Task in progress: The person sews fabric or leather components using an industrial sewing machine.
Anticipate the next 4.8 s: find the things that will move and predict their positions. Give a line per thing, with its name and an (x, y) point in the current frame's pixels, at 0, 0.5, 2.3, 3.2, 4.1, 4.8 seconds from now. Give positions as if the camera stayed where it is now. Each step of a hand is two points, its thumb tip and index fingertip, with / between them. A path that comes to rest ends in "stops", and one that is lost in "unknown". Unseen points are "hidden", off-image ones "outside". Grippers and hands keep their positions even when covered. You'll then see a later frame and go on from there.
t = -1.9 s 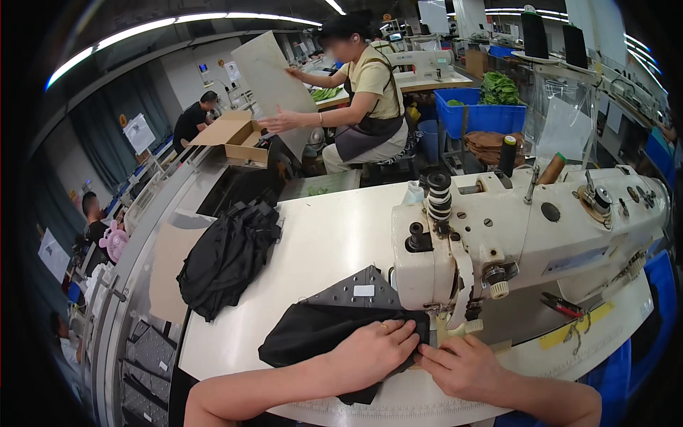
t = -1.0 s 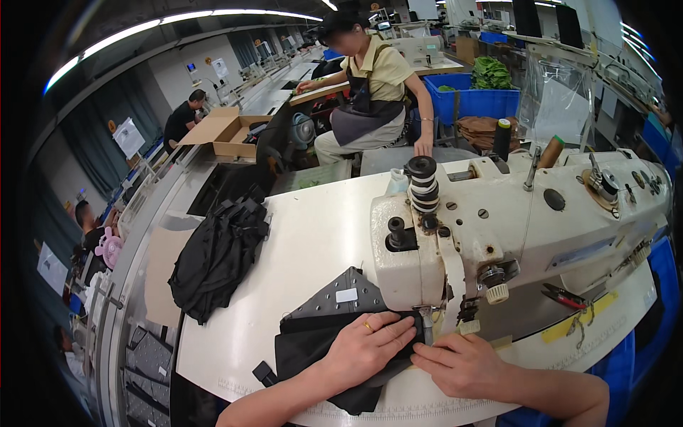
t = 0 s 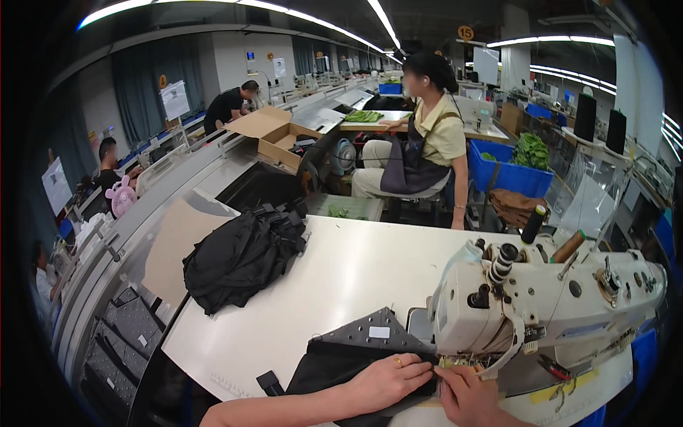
black and grey studded fabric piece: (352, 358) (348, 363) (381, 315) (359, 357) stops
left hand: (411, 386)/(430, 370) (407, 396)/(409, 375) (436, 371)/(436, 368) (425, 393)/(431, 384) (421, 394)/(426, 382) (425, 390)/(424, 381)

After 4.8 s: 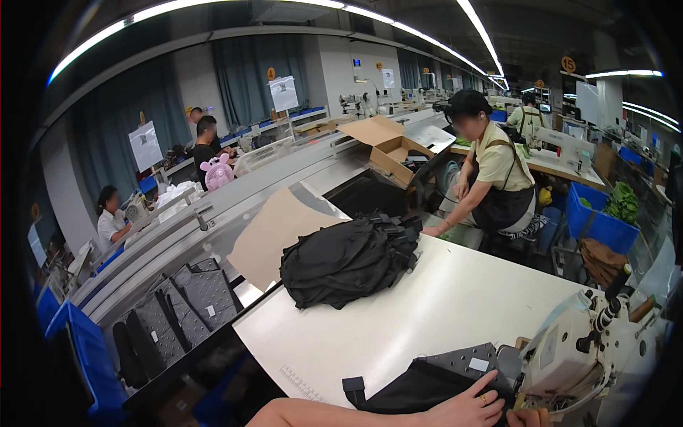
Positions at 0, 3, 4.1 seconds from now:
black and grey studded fabric piece: (435, 384) (459, 367) (440, 388)
left hand: (489, 424)/(490, 416) (500, 425)/(509, 413) (478, 419)/(496, 410)
right hand: outside/(511, 412) outside/(504, 413) outside

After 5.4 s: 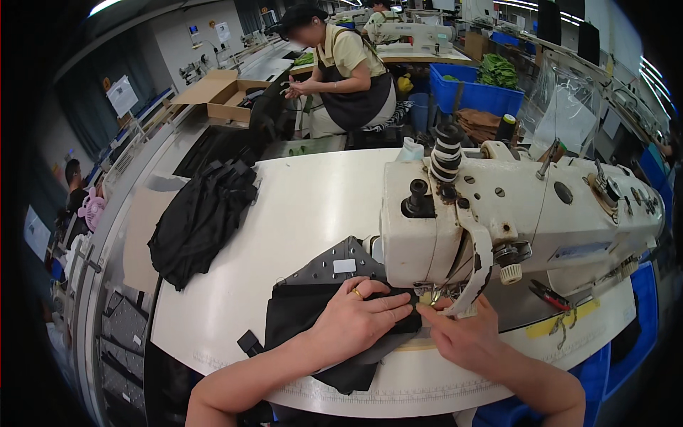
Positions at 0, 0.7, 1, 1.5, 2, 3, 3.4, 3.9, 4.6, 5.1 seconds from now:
black and grey studded fabric piece: (326, 310) (326, 300) (327, 298) (324, 290) (325, 283) (330, 286) (334, 353) (594, 422) hidden hidden
left hand: (388, 326)/(407, 309) (389, 316)/(407, 300) (389, 315)/(408, 298) (385, 310)/(406, 295) (388, 301)/(399, 293) (398, 302)/(397, 277) (295, 328)/(322, 321) outside (299, 399)/(295, 388) (300, 391)/(298, 382)
right hand: (438, 327)/(424, 310) (440, 319)/(424, 301) (437, 320)/(422, 301) (436, 320)/(421, 299) (433, 322)/(417, 305) (443, 324)/(422, 314) (363, 412)/(382, 346) unknown

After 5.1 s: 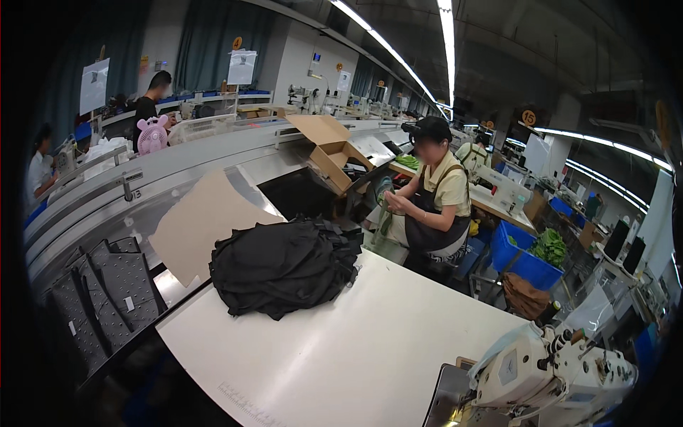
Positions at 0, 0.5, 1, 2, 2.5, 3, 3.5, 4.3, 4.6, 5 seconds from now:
stack of grey studded panels with black flaps: hidden hidden hidden hidden hidden hidden hidden (87, 268) (106, 295) (102, 296)

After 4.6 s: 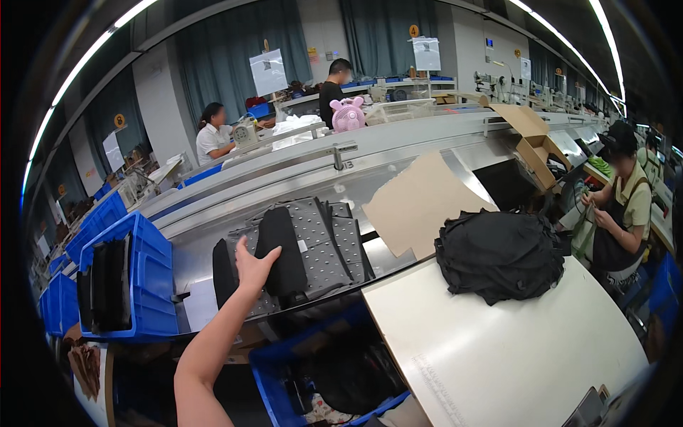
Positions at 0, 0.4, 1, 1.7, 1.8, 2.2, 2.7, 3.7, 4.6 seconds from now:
grey studded panel with black flap: hidden hidden hidden hidden hidden hidden (280, 250) (318, 224) (518, 378)
left hand: (276, 251)/(249, 236) (408, 308)/(416, 297) (522, 246)/(517, 224) (506, 296)/(522, 284) (501, 318)/(522, 304) (327, 247)/(297, 215) (266, 241)/(264, 249) (281, 207)/(292, 205) (508, 346)/(516, 351)

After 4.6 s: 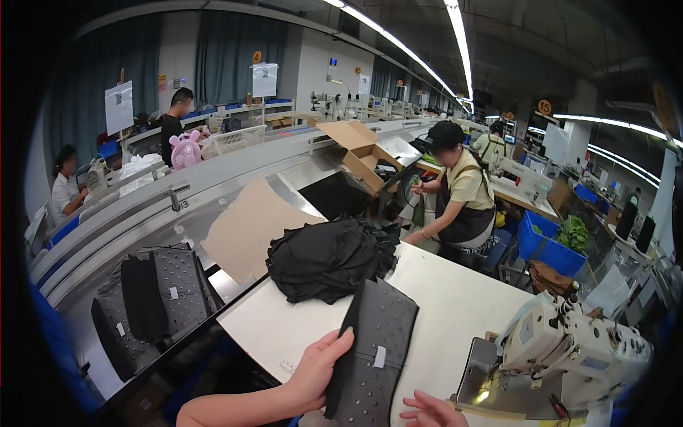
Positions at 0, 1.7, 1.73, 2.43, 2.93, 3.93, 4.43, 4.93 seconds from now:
grey studded panel with black flap: (374, 352) (371, 356) (370, 359) (413, 394) (426, 407) (410, 392) (435, 405) (447, 399)
left hand: (346, 329)/(361, 332) outside outside (403, 395)/(428, 382) (425, 414)/(439, 389) (398, 414)/(408, 341) (441, 401)/(451, 385) (453, 406)/(471, 390)
right hand: (418, 421)/(418, 394) (445, 352)/(424, 342) (442, 354)/(421, 344) outside/(514, 383) (460, 411)/(444, 401) (438, 401)/(440, 384) (456, 406)/(455, 386) (468, 401)/(477, 392)

